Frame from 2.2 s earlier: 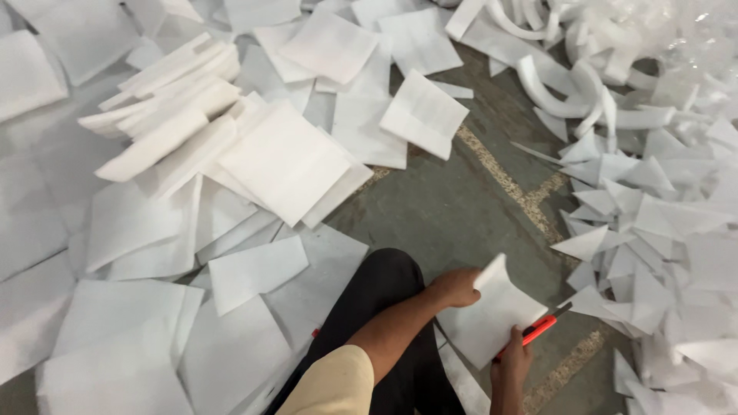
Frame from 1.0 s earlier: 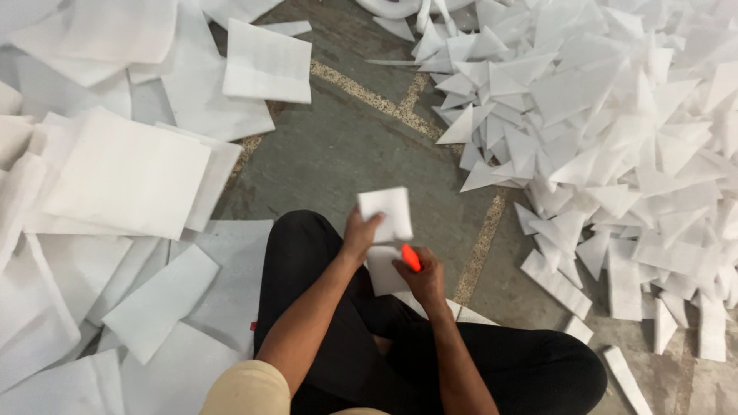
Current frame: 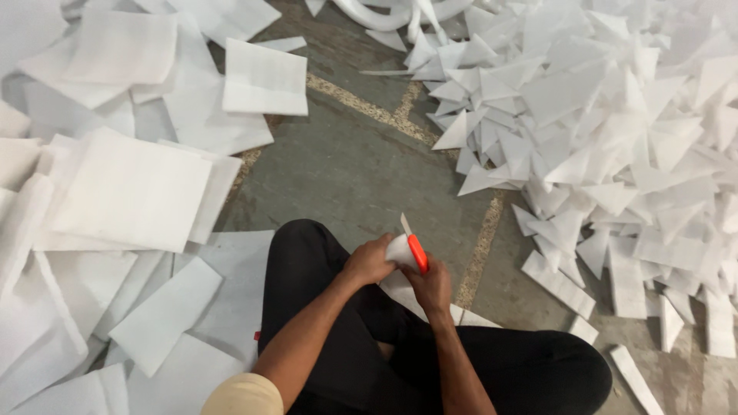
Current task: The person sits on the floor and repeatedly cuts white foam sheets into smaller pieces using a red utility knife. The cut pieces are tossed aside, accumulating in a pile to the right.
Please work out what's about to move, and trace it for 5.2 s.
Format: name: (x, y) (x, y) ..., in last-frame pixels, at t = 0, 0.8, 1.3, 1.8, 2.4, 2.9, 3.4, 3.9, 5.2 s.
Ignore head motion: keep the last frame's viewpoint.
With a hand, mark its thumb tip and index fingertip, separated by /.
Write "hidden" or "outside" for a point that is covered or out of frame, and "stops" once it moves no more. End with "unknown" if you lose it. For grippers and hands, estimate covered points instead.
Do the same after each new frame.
red utility knife: (417, 252) (457, 233) (457, 246) (438, 241) (451, 244) (414, 240) (380, 175) (378, 175) (373, 162)
white foam sheet: (399, 251) (385, 261) hidden hidden hidden hidden hidden hidden hidden
white foam sheet: (130, 191) (130, 191) (130, 191) (109, 183) (377, 171) (380, 205) stops
left hand: (396, 262)/(388, 237) (412, 254)/(420, 221) (373, 160)/(355, 115) (165, 224)/(120, 185) (355, 202)/(374, 184) (364, 232)/(357, 193) (365, 231)/(363, 189) (366, 228)/(364, 189) (369, 226)/(365, 188)
right hand: (402, 266)/(412, 258) (448, 238)/(440, 239) (446, 244)/(440, 249) (423, 248)/(422, 250) (433, 257)/(441, 246) (408, 260)/(416, 242) (383, 200)/(383, 175) (384, 198)/(382, 178) (377, 182)/(377, 160)

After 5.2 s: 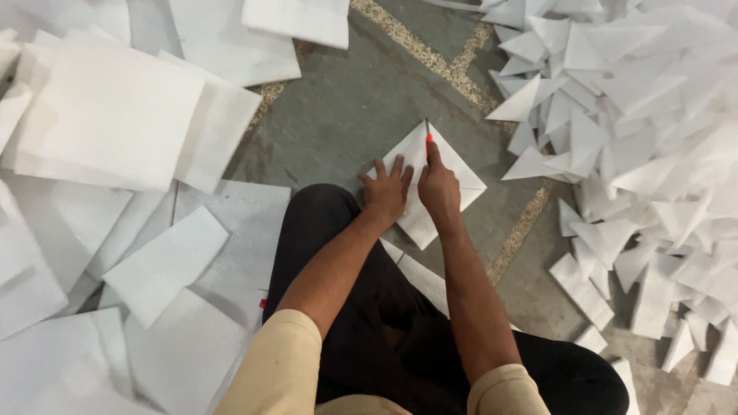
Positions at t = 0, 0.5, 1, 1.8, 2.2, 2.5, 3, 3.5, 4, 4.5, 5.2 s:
red utility knife: (429, 142) (426, 245) (434, 224) (426, 235) (426, 267) (431, 211) (431, 169) (423, 278) (469, 227) (466, 217) (463, 235)
white foam sheet: (424, 184) (426, 189) (431, 193) (428, 192) (428, 190) (425, 196) (426, 193) (427, 193) (440, 204) (444, 218) (443, 243)
left hand: (402, 209)/(409, 167) (403, 216)/(411, 170) (408, 220)/(411, 175) (406, 218)/(412, 170) (404, 202)/(404, 196) (402, 202)/(414, 173) (406, 207)/(415, 173) (405, 205)/(412, 175) (407, 185)/(400, 154) (431, 200)/(425, 180) (433, 208)/(438, 193)
right hand: (427, 166)/(433, 141) (427, 272)/(431, 245) (431, 251)/(442, 223) (426, 259)/(433, 234) (425, 297)/(435, 266) (426, 235)/(438, 208) (427, 189)/(436, 164) (423, 307)/(432, 276) (454, 241)/(455, 236) (455, 222)/(447, 217) (437, 241)/(437, 235)

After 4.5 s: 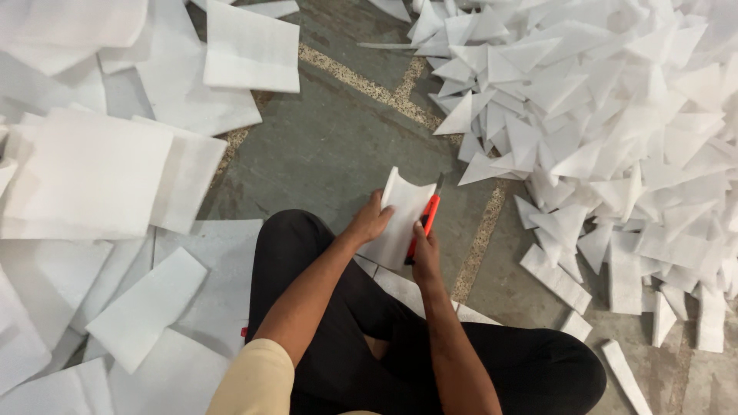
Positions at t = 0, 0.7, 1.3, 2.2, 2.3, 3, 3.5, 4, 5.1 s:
red utility knife: (428, 218) (426, 234) (421, 257) (427, 265) (431, 263) (489, 266) (444, 257) (445, 255) (397, 212)
white foam sheet: (398, 219) (397, 237) (401, 263) (400, 288) (405, 287) hidden hidden hidden hidden
white foam sheet: (89, 175) (89, 175) (89, 175) (89, 175) (89, 175) (89, 175) (61, 183) (304, 129) (374, 188)
left hand: (391, 208)/(385, 191) (392, 214)/(395, 199) (396, 284)/(404, 255) (414, 294)/(418, 263) (421, 294)/(421, 267) (467, 156)/(457, 103) (144, 204)/(93, 173) (286, 151)/(277, 132) (370, 217)/(365, 173)
right hand: (418, 224)/(412, 222) (403, 244)/(403, 239) (402, 278)/(417, 251) (421, 272)/(433, 263) (429, 274)/(440, 265) (469, 260)/(469, 265) (426, 259)/(427, 264) (427, 263)/(436, 256) (396, 237)/(405, 208)

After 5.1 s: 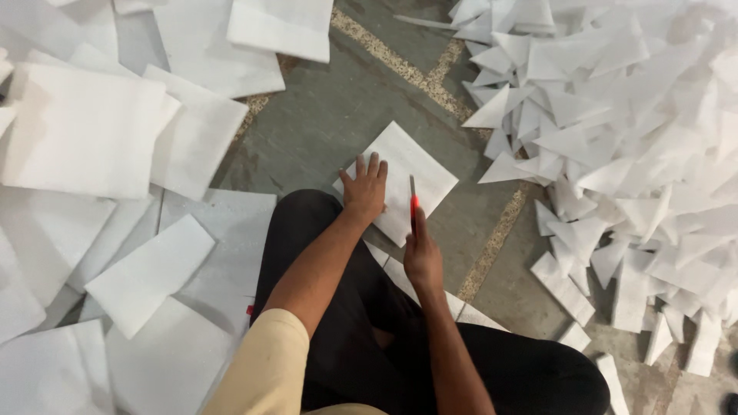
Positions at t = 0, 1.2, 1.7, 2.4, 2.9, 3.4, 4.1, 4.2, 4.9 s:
red utility knife: (414, 209) (405, 271) (409, 228) (411, 148) (406, 283) (416, 187) (410, 260) (404, 281) (416, 182)
white foam sheet: (397, 183) (399, 189) (404, 186) (402, 186) (407, 191) stops
left hand: (383, 210)/(385, 163) (384, 219)/(386, 164) (384, 211)/(389, 173) (387, 221)/(390, 169) (389, 222)/(390, 179) (391, 226)/(393, 175) (393, 225)/(394, 176) (395, 222)/(391, 181) (392, 216)/(400, 173)
right hand: (410, 235)/(423, 205) (409, 294)/(411, 266) (408, 251)/(417, 223) (412, 171)/(415, 148) (410, 308)/(415, 277) (412, 210)/(421, 184) (409, 286)/(415, 258) (408, 306)/(414, 277) (412, 206)/(422, 180)

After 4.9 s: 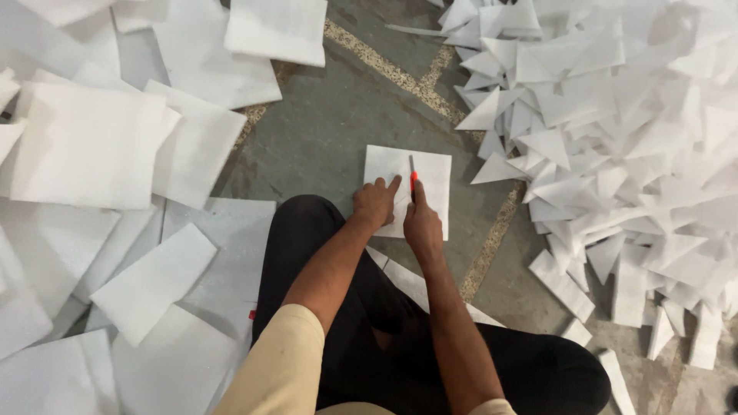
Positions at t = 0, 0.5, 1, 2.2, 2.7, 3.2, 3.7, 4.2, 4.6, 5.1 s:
red utility knife: (414, 183) (412, 202) (438, 252) (457, 239) (449, 244) (430, 256) (436, 233) (449, 254) (509, 246) (473, 245)
white foam sheet: (407, 193) (407, 193) (407, 194) (422, 225) (417, 237) (407, 258) (410, 237) (418, 276) hidden hidden
left hand: (391, 218)/(398, 175) (390, 217)/(396, 175) (395, 203)/(386, 174) (423, 232)/(423, 206) (415, 218)/(418, 200) (408, 239)/(408, 223) (403, 248)/(400, 216) (429, 289)/(429, 260) (581, 213)/(619, 157) (173, 153)/(99, 108)
right hand: (411, 206)/(419, 181) (411, 223)/(417, 199) (429, 276)/(435, 265) (440, 245)/(439, 232) (423, 253)/(425, 251) (407, 260)/(429, 241) (419, 248)/(440, 233) (439, 240)/(445, 237) (478, 233)/(471, 236) (456, 236)/(450, 236)

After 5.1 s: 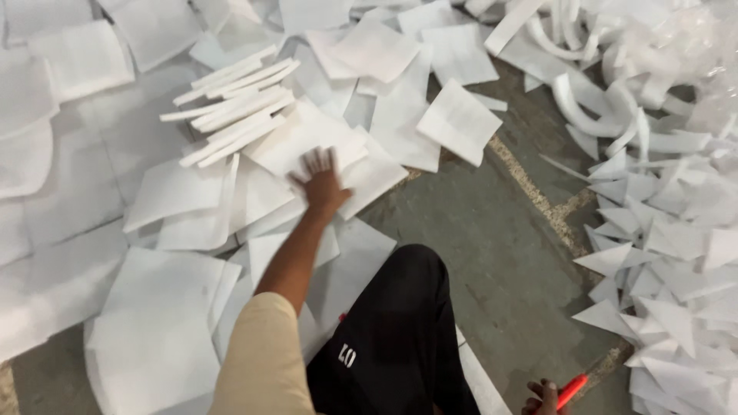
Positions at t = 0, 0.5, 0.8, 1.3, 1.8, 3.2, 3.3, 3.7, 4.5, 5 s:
red utility knife: (570, 392) (554, 375) (556, 378) (520, 350) (525, 269) (510, 336) (521, 310) (536, 265) (501, 376) (529, 290)
white foam sheet: (306, 144) (421, 136) (542, 269) (511, 286) (510, 295) (518, 300) stops
left hand: (352, 194)/(331, 151) (404, 177)/(409, 153) (498, 251)/(498, 225) (480, 305)/(496, 268) (486, 289)/(500, 271) (486, 310)/(508, 279) (488, 315)/(508, 275) (492, 316)/(508, 274) (495, 320)/(503, 285) (492, 319)/(506, 278)
right hand: (552, 372)/(544, 371) (534, 377)/(542, 369) (532, 389)/(539, 376) (510, 368)/(531, 353) (514, 292)/(530, 270) (503, 357)/(520, 336) (511, 330)/(529, 310) (528, 282)/(540, 264) (497, 402)/(510, 377) (521, 309)/(534, 290)

